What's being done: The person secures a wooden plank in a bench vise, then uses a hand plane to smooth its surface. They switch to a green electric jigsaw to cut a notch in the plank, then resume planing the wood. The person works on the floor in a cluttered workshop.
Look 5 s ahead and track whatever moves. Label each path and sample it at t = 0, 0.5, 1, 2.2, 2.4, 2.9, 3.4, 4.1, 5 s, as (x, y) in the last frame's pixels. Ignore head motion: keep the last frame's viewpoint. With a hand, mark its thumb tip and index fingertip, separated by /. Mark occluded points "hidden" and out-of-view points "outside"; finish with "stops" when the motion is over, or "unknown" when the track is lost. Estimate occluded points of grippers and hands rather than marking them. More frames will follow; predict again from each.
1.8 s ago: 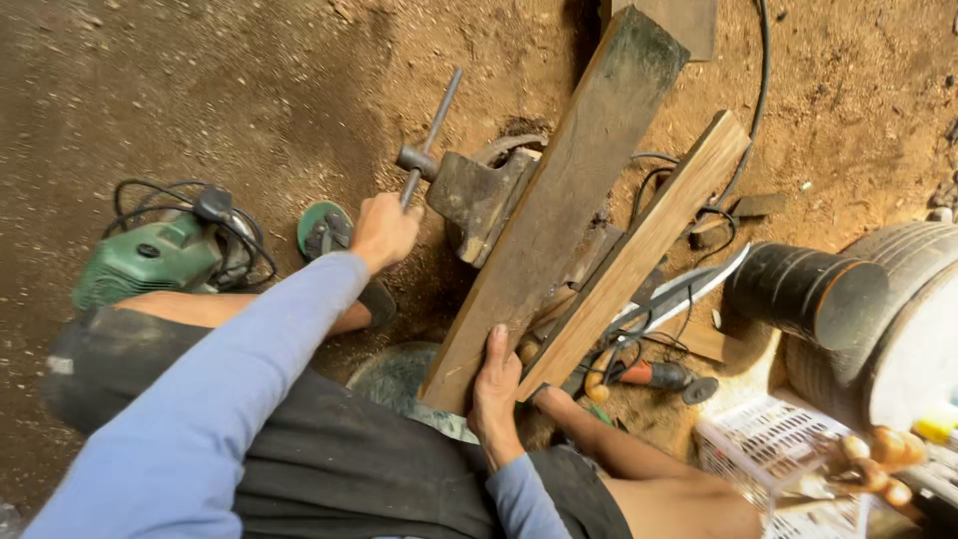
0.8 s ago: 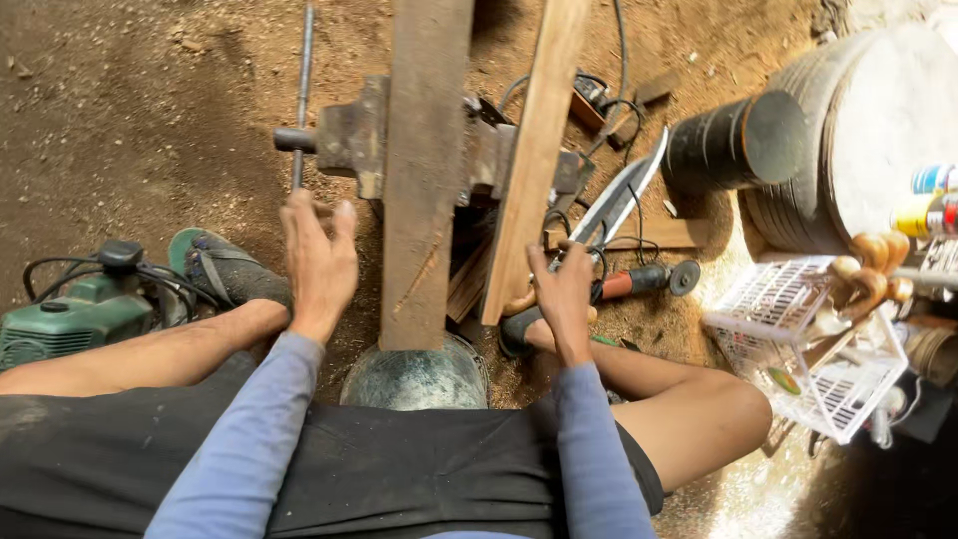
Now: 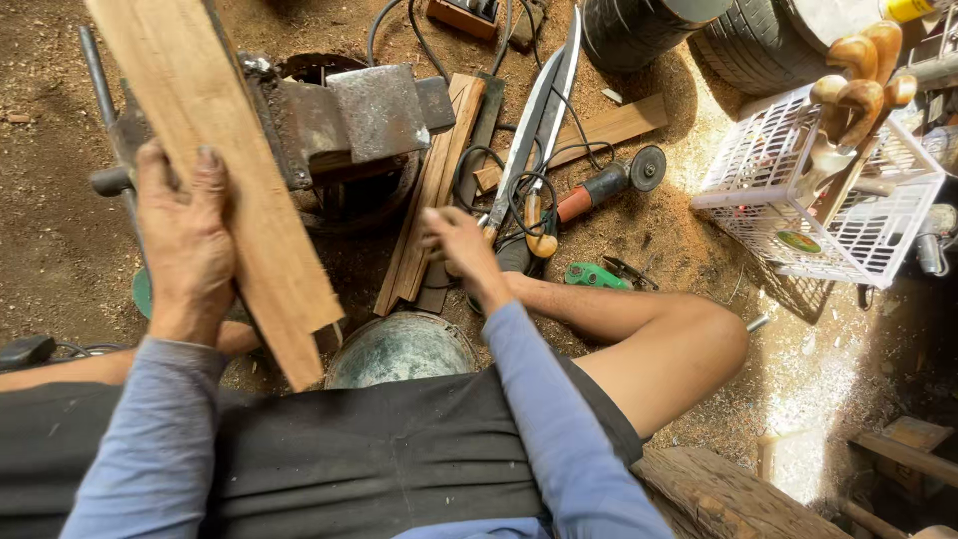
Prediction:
wide light notched plank: (210, 157) (201, 165) (216, 107) stops
narrow plank with traced blade outline: (431, 187) (431, 187) (431, 187) (442, 166) (449, 176) (456, 191) (466, 177) (506, 169) (502, 110)
dark-bladed machete with yellow wooden handle: (549, 132) (549, 132) (549, 132) (557, 143) (560, 143) (567, 146) (568, 152) (663, 250) (544, 171)
left hand: (209, 152)/(200, 142) (194, 173)/(181, 169) (239, 189)/(208, 171) (448, 257)/(403, 233) (461, 258)/(418, 237) (461, 239)/(445, 229) (450, 197)/(481, 208) (492, 165)/(518, 177) (535, 142)/(546, 127)
right hand: (437, 220)/(432, 225) (475, 241)/(494, 237) (504, 217)/(512, 205) (539, 208)/(539, 202) (542, 195)/(546, 192) (558, 190)/(551, 197) (553, 219)/(560, 211) (657, 332)/(643, 318) (524, 360)/(513, 334)

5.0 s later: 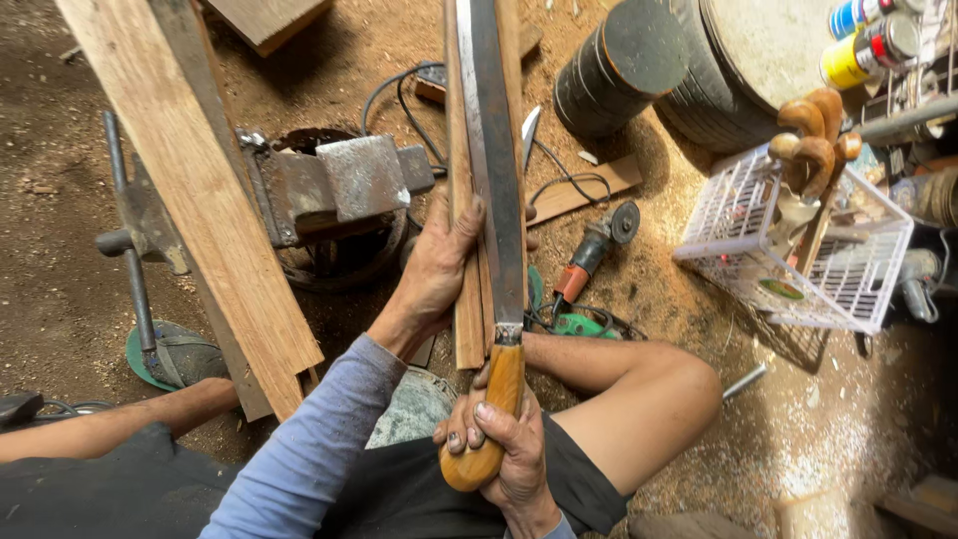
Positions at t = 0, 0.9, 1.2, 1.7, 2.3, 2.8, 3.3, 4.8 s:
narrow plank with traced blade outline: (464, 172) (467, 185) (469, 176) (461, 157) (467, 168) (469, 183) (470, 177) (673, 232)
dark-bladed machete with yellow wooden handle: (501, 225) (502, 234) (506, 219) (496, 202) (497, 211) (496, 217) (499, 211) (716, 236)
left hand: (473, 202)/(492, 187) (488, 225)/(490, 200) (491, 228)/(492, 200) (484, 230)/(482, 204) (498, 253)/(478, 214) (497, 251)/(481, 221) (496, 249)/(483, 227) (666, 217)/(653, 202)
right hand: (485, 407)/(477, 380) (489, 385)/(474, 382) (484, 384)/(472, 396) (481, 382)/(470, 389) (512, 329)/(497, 303) (516, 311)/(498, 298) (517, 307)/(483, 307) (733, 262)/(716, 260)

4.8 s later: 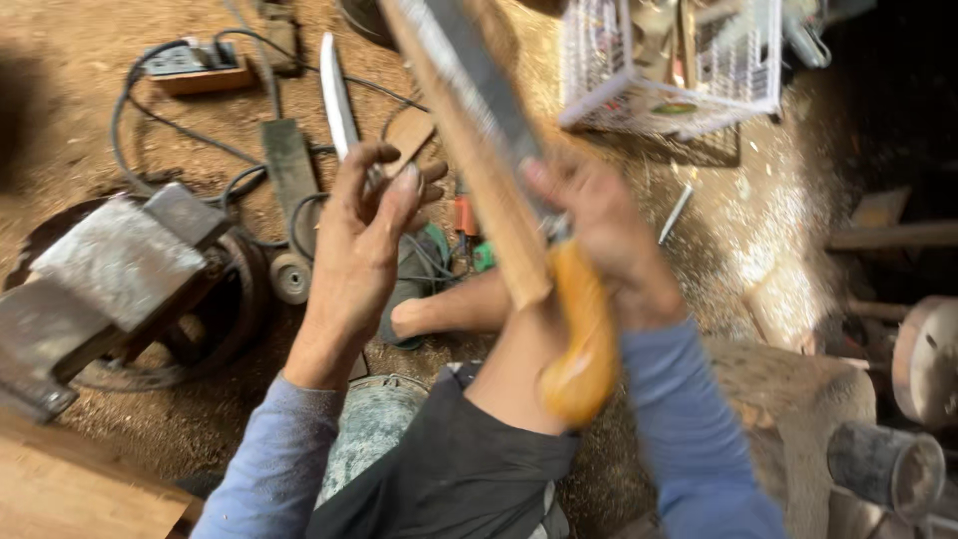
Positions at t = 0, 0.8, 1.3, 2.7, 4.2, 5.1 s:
narrow plank with traced blade outline: (472, 165) (560, 160) (549, 178) (501, 134) stops
dark-bladed machete with yellow wooden handle: (509, 150) (559, 184) (548, 199) (489, 175) stops
shiny machete with curved brown handle: (338, 105) (338, 105) (338, 105) (365, 182) (70, 440) (109, 456)
thin dark greenish wooden slat: (295, 187) (295, 187) (295, 187) (291, 242) outside hidden
left hand: (408, 181)/(404, 159) (355, 237)/(355, 245) (462, 187)/(471, 196) (331, 332)/(338, 315) outside outside
right hand: (534, 175)/(521, 177) (580, 223)/(576, 224) (572, 237)/(581, 233) (378, 253)/(384, 254) outside outside/(214, 536)

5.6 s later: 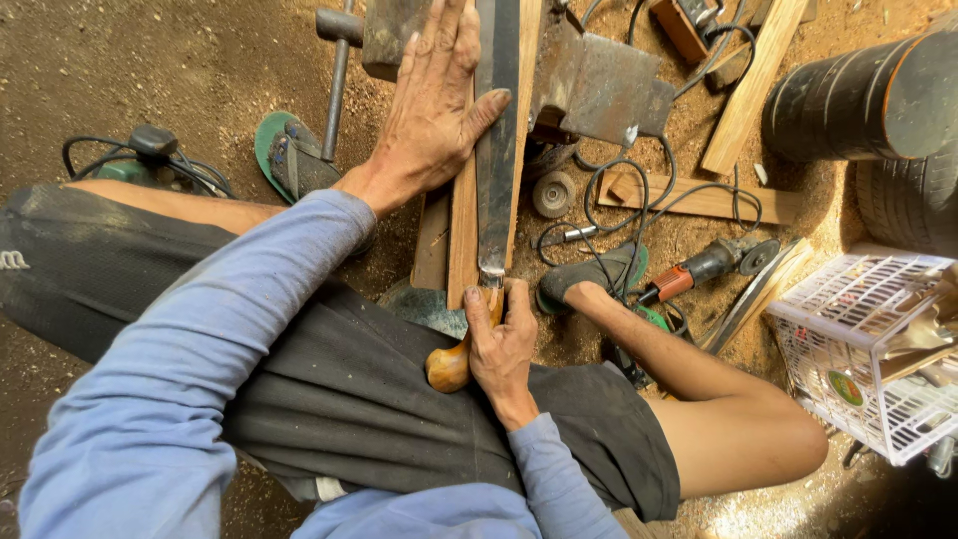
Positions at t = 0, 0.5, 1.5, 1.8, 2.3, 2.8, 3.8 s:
shiny machete with curved brown handle: (495, 172) (495, 153) (493, 164) (493, 161) (495, 166) (493, 170) (493, 157)

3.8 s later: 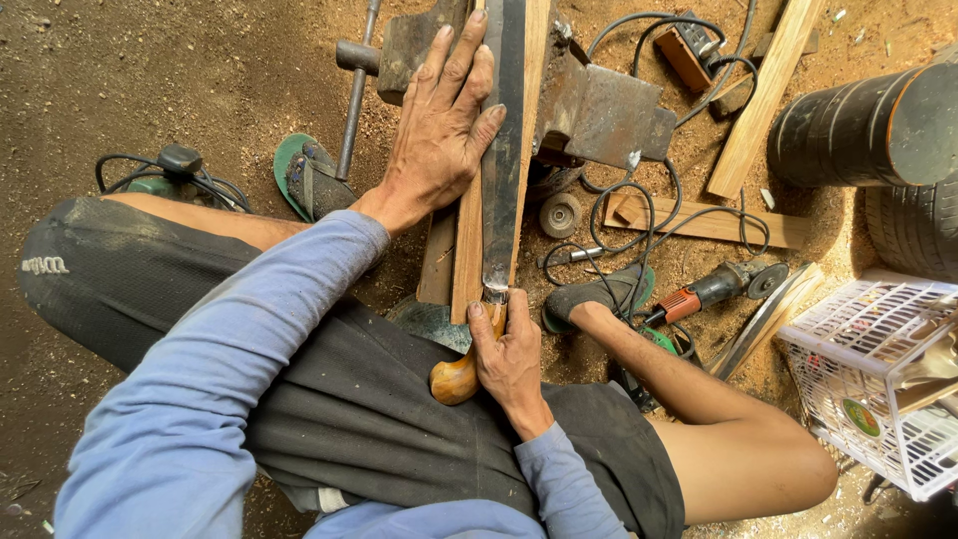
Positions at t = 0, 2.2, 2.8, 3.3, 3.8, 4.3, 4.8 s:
shiny machete with curved brown handle: (501, 180) (480, 199) (500, 175) (490, 133) (486, 134) (488, 129) (489, 142)
thin marking pen: hidden hidden (633, 254) (608, 6) outside hidden hidden
left hand: (501, 116)/(499, 50) (482, 139)/(493, 76) (498, 103)/(495, 56) (497, 100)/(494, 39) (503, 110)/(491, 54) (497, 104)/(494, 50) (495, 124)/(492, 51)
right hand: (473, 305)/(487, 303) (609, 276)/(608, 267) (619, 246)/(629, 234) outside/(585, 0) outside outside unknown

